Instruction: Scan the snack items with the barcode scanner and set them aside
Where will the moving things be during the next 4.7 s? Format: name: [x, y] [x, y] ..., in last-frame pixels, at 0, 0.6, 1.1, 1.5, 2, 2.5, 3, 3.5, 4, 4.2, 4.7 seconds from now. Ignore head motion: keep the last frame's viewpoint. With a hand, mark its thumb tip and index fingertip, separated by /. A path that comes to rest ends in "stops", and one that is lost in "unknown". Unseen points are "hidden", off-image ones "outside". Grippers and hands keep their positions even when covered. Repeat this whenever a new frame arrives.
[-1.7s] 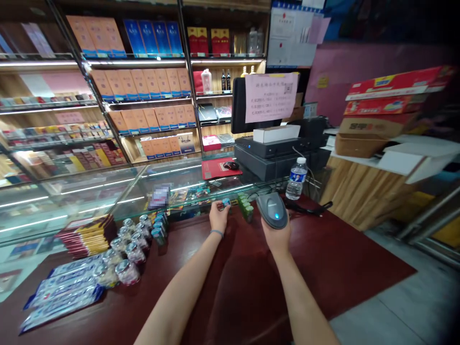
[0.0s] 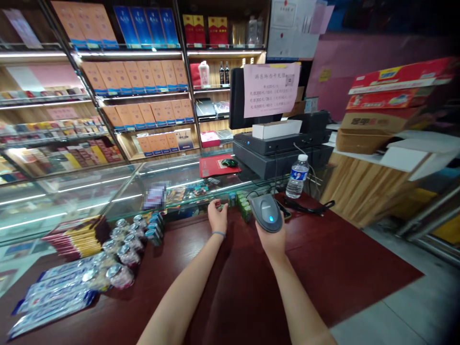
gray barcode scanner: [266, 212] [222, 236] [215, 245] [213, 246] [214, 246] [203, 267] [201, 272] [209, 258] [236, 225] [249, 215] [268, 208]
blue-green gum pack: [153, 238] [153, 238] [153, 238] [154, 237] [152, 242] [162, 248] [161, 247] [163, 245] [180, 241] [197, 220] [229, 202]
left hand: [226, 204]/[220, 201] [165, 233]/[160, 232] [158, 242]/[148, 234] [164, 243]/[153, 228] [155, 241]/[153, 234] [157, 242]/[162, 236] [157, 242]/[162, 236] [156, 242]/[161, 239] [177, 235]/[178, 228] [198, 219]/[193, 215] [231, 204]/[227, 201]
right hand: [256, 218]/[268, 211] [221, 244]/[225, 233] [216, 250]/[216, 239] [216, 252]/[215, 239] [217, 251]/[216, 239] [214, 270]/[202, 253] [210, 276]/[202, 263] [217, 262]/[209, 248] [235, 232]/[239, 220] [245, 223]/[254, 213] [261, 216]/[272, 209]

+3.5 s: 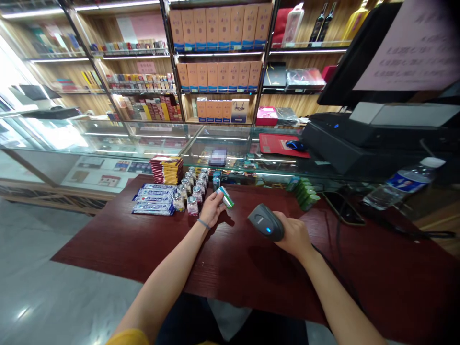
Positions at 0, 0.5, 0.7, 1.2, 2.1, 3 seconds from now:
gray barcode scanner: [267, 223] [304, 206] [324, 203] [352, 204] [352, 207] [325, 203]
blue-green gum pack: [226, 197] [240, 200] [258, 188] [290, 183] [293, 185] hidden
left hand: [223, 192]/[224, 192] [241, 194]/[238, 189] [261, 187]/[254, 183] [292, 186]/[289, 182] [295, 187]/[292, 183] [234, 183]/[227, 178]
right hand: [275, 230]/[270, 216] [302, 212]/[311, 203] [316, 209]/[331, 203] [340, 209]/[358, 206] [338, 209]/[358, 207] [309, 207]/[323, 202]

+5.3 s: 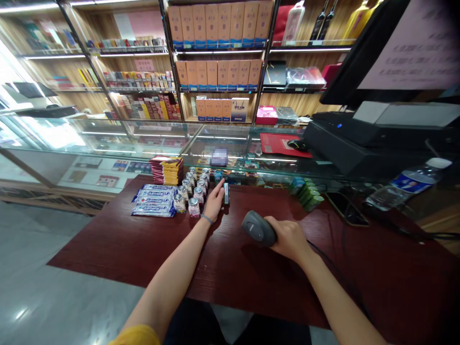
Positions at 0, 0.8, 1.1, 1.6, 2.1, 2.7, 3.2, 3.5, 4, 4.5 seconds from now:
gray barcode scanner: [259, 229] [303, 208] [330, 205] [348, 206] [352, 208] [349, 207] [317, 200] [295, 203] [274, 209] [280, 213]
blue-green gum pack: [226, 194] [239, 199] [262, 196] [295, 188] [297, 188] stops
left hand: [225, 188]/[224, 180] [241, 198]/[235, 196] [264, 196]/[259, 192] [297, 192]/[295, 188] [299, 192]/[297, 188] [296, 193]/[293, 186] [239, 186]/[232, 179] [227, 187]/[218, 176] [226, 186]/[218, 171] [226, 184]/[224, 176]
right hand: [269, 236]/[263, 223] [303, 214]/[309, 205] [323, 210]/[334, 205] [339, 211]/[355, 207] [341, 211]/[356, 209] [339, 210]/[354, 209] [309, 204]/[323, 200] [291, 207]/[301, 201] [277, 214]/[281, 205] [282, 218]/[285, 208]

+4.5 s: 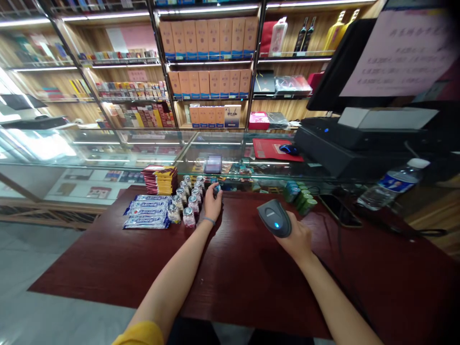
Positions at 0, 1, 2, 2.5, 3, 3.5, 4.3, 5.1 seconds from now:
gray barcode scanner: [275, 218] [263, 231] [342, 206] [356, 209] [357, 211] [352, 209] [283, 210] [278, 214]
blue-green gum pack: [216, 190] [228, 198] [271, 194] [296, 196] stops
left hand: [221, 191]/[219, 184] [228, 193]/[227, 184] [272, 197]/[266, 191] [296, 201]/[293, 196] [294, 200]/[292, 197] [282, 196]/[277, 190] [219, 191]/[211, 183] [219, 187]/[215, 180]
right hand: [277, 224]/[279, 214] [274, 238]/[268, 226] [331, 212]/[345, 209] [343, 214]/[358, 213] [342, 215]/[359, 214] [340, 214]/[355, 213] [278, 216]/[287, 208] [276, 219]/[282, 211]

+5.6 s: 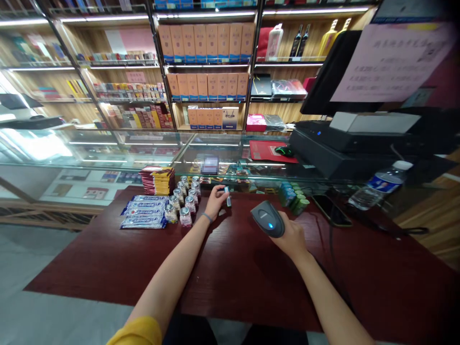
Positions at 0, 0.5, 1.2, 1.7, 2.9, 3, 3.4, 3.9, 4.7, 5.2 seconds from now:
gray barcode scanner: [268, 219] [255, 230] [270, 221] [307, 210] [345, 210] [344, 211] [343, 210] [333, 207] [258, 218] [235, 242]
blue-green gum pack: [228, 196] [225, 197] [221, 195] [231, 196] [292, 202] stops
left hand: [229, 193]/[224, 188] [225, 193]/[222, 188] [222, 190]/[222, 184] [231, 195]/[229, 188] [292, 206]/[289, 199] [291, 206]/[289, 199] [290, 206]/[287, 200] [278, 205]/[272, 194] [182, 219]/[175, 210] [191, 227]/[185, 208]
right hand: [272, 226]/[272, 215] [265, 238]/[260, 225] [274, 228]/[273, 216] [297, 215]/[310, 211] [331, 213]/[349, 212] [331, 213]/[347, 212] [329, 213]/[345, 212] [320, 211]/[334, 209] [256, 226]/[261, 220] [244, 245]/[236, 234]

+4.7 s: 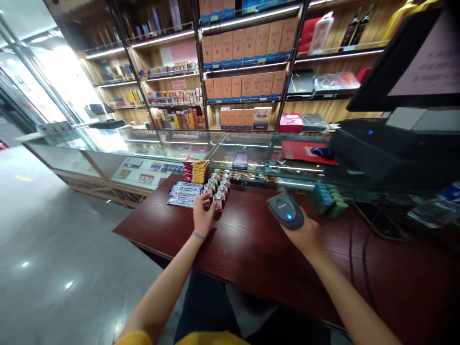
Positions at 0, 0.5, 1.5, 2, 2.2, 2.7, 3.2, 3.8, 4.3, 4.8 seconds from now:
gray barcode scanner: [285, 211] [261, 228] [257, 239] [262, 234] [270, 227] [326, 209] [384, 214] [388, 215] [381, 215] [366, 210]
small pink candy jar: [217, 203] [218, 203] [225, 208] [221, 209] [222, 210] [268, 192] [305, 187] [308, 188] [308, 188] [312, 188]
left hand: [216, 201]/[210, 194] [221, 211]/[218, 194] [223, 207]/[221, 196] [222, 208]/[222, 200] [223, 205]/[225, 204] [270, 195]/[268, 187] [309, 191]/[305, 182] [308, 192]/[305, 186] [305, 193]/[304, 187] [295, 187]/[289, 177]
right hand: [283, 217]/[289, 213] [269, 232]/[263, 221] [265, 242]/[261, 233] [269, 237]/[264, 225] [277, 230]/[273, 219] [321, 214]/[331, 205] [363, 213]/[387, 213] [367, 215]/[395, 214] [359, 215]/[384, 215] [348, 210]/[372, 210]

